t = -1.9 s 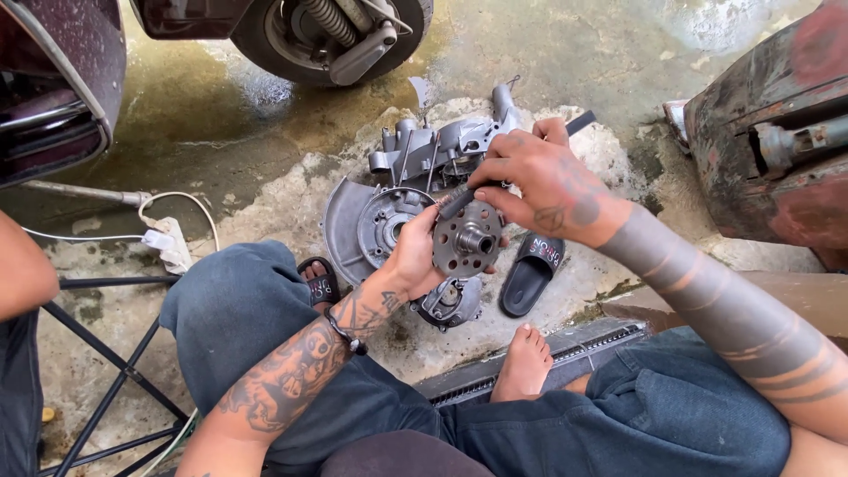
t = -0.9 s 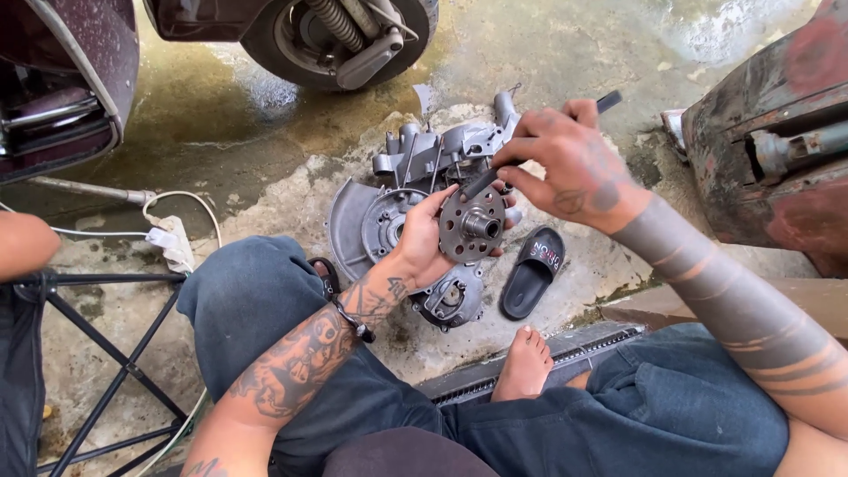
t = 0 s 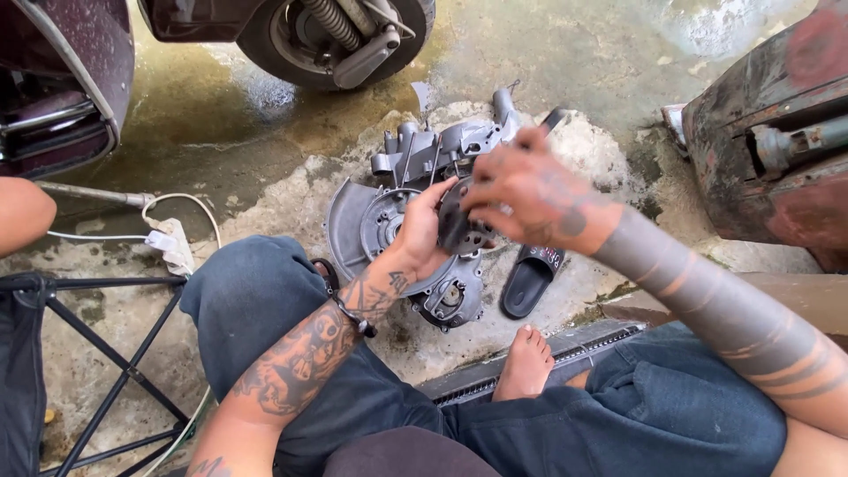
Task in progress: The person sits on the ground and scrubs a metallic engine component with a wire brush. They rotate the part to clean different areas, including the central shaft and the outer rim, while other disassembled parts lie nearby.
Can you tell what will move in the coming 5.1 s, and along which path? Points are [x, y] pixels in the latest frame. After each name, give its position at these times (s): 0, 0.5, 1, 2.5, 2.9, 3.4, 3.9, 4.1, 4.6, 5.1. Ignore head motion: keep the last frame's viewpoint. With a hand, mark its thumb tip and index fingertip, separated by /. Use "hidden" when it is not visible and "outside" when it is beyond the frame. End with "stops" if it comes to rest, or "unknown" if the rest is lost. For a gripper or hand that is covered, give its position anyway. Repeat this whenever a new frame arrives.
perforated metal disc with shaft: [462, 220] [454, 195] [438, 181] [429, 184] [433, 186] [437, 187] [466, 225] [463, 215] [464, 222] [469, 212]
dark-handled wire brush: [505, 170] [521, 171] [481, 218] [496, 206] [499, 220] [525, 172] [508, 184] [546, 148] [524, 168] [512, 171]
left hand: [456, 177]/[483, 187] [419, 158]/[466, 147] [402, 161]/[438, 139] [396, 158]/[432, 134] [397, 167]/[432, 135] [404, 157]/[447, 133] [445, 193]/[475, 183] [443, 179]/[481, 170] [444, 183]/[477, 178] [442, 180]/[469, 175]
right hand: [473, 211]/[473, 205] [490, 179]/[489, 171] [458, 212]/[463, 206] [475, 199]/[479, 195] [467, 223]/[469, 216] [485, 197]/[482, 184] [469, 215]/[471, 206] [494, 184]/[494, 175] [487, 184]/[486, 174] [476, 190]/[472, 186]

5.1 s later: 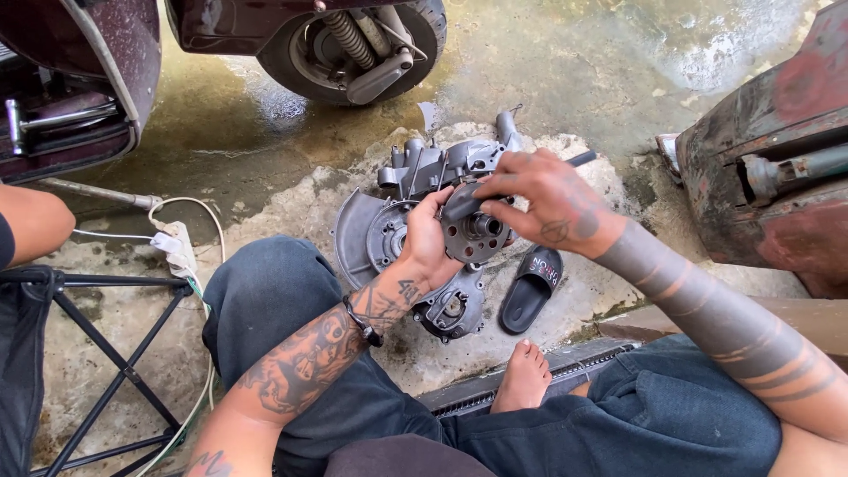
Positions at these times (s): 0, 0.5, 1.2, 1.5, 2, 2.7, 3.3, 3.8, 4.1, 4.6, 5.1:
perforated metal disc with shaft: [476, 223] [476, 244] [459, 231] [449, 217] [460, 232] [438, 195] [436, 189] [446, 206] [460, 220] [464, 234] [461, 240]
dark-handled wire brush: [519, 184] [509, 185] [495, 179] [472, 201] [503, 177] [504, 238] [500, 246] [525, 218] [536, 197] [556, 215] [569, 212]
left hand: [452, 191]/[477, 187] [449, 190]/[493, 206] [427, 176]/[463, 194] [440, 181]/[472, 187] [455, 196]/[478, 186] [409, 170]/[438, 149] [406, 164]/[440, 142] [420, 174]/[459, 160] [434, 180]/[476, 173] [452, 188]/[496, 199] [455, 186]/[483, 207]
right hand: [485, 201]/[481, 197] [484, 218]/[485, 209] [467, 218]/[459, 214] [460, 236]/[444, 239] [474, 217]/[475, 208] [483, 219]/[486, 218] [481, 231]/[483, 231] [502, 220]/[501, 211] [513, 208]/[515, 200] [521, 226]/[522, 219] [523, 230]/[527, 223]

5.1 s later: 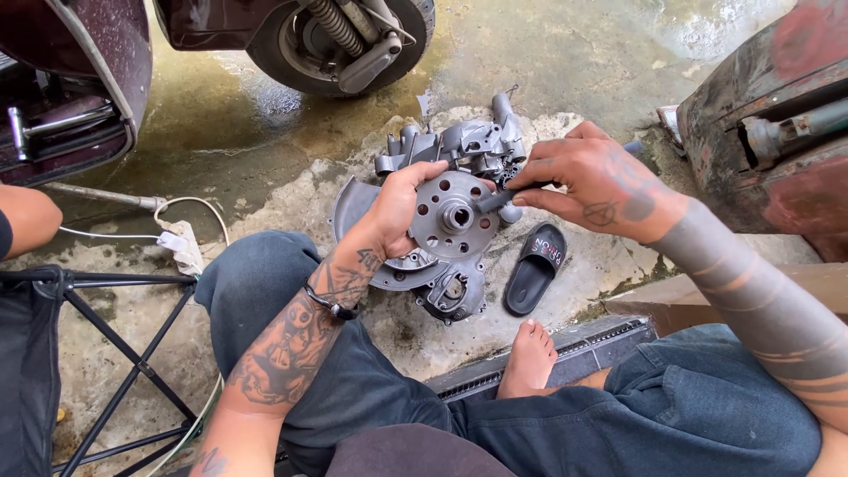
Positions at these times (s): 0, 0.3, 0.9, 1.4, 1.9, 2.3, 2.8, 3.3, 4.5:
perforated metal disc with shaft: [453, 215] [472, 238] [479, 234] [471, 214] [435, 152] [446, 164] [443, 156] [442, 168] [461, 181]
dark-handled wire brush: [556, 176] [537, 181] [533, 168] [517, 171] [505, 192] [511, 197] [545, 167] [534, 156] [539, 163]
left hand: [443, 160]/[473, 181] [454, 148]/[488, 200] [442, 140]/[506, 198] [394, 138]/[497, 168] [332, 123]/[435, 101] [353, 126]/[450, 112] [346, 123]/[446, 104] [349, 122]/[451, 115] [399, 132]/[476, 132]
right hand: [511, 198]/[516, 191] [495, 200]/[500, 192] [490, 196]/[490, 187] [472, 199]/[475, 190] [454, 199]/[461, 196] [461, 204]/[461, 201] [494, 183]/[495, 179] [491, 199]/[487, 186] [521, 175]/[522, 167]

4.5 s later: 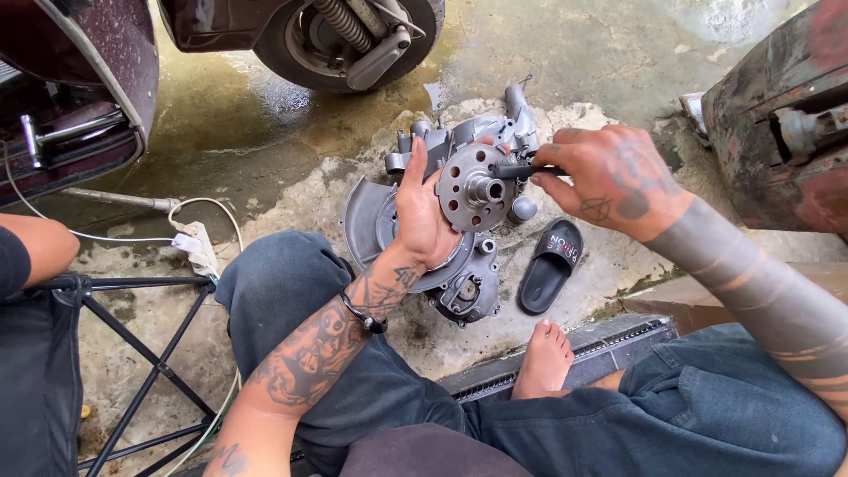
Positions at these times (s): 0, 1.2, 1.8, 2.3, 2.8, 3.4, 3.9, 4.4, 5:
perforated metal disc with shaft: [477, 188] [482, 225] [493, 229] [487, 230] [467, 167] [452, 165] [466, 174] stops
dark-handled wire brush: [559, 168] [517, 175] [533, 157] [513, 182] [539, 149] [507, 218] [527, 225] [617, 154] [589, 152]
left hand: [412, 139]/[493, 136] [419, 144]/[506, 173] [423, 146]/[523, 184] [425, 149]/[522, 188] [377, 130]/[470, 118] [359, 141]/[449, 120] [375, 145]/[467, 128] [377, 133]/[479, 117] [385, 137]/[478, 122]
right hand: [540, 180]/[540, 172] [483, 196]/[477, 183] [501, 200]/[491, 182] [493, 231]/[475, 213] [500, 170]/[497, 150] [475, 208]/[468, 203] [490, 222]/[483, 217] [553, 200]/[546, 189] [532, 205]/[529, 191]

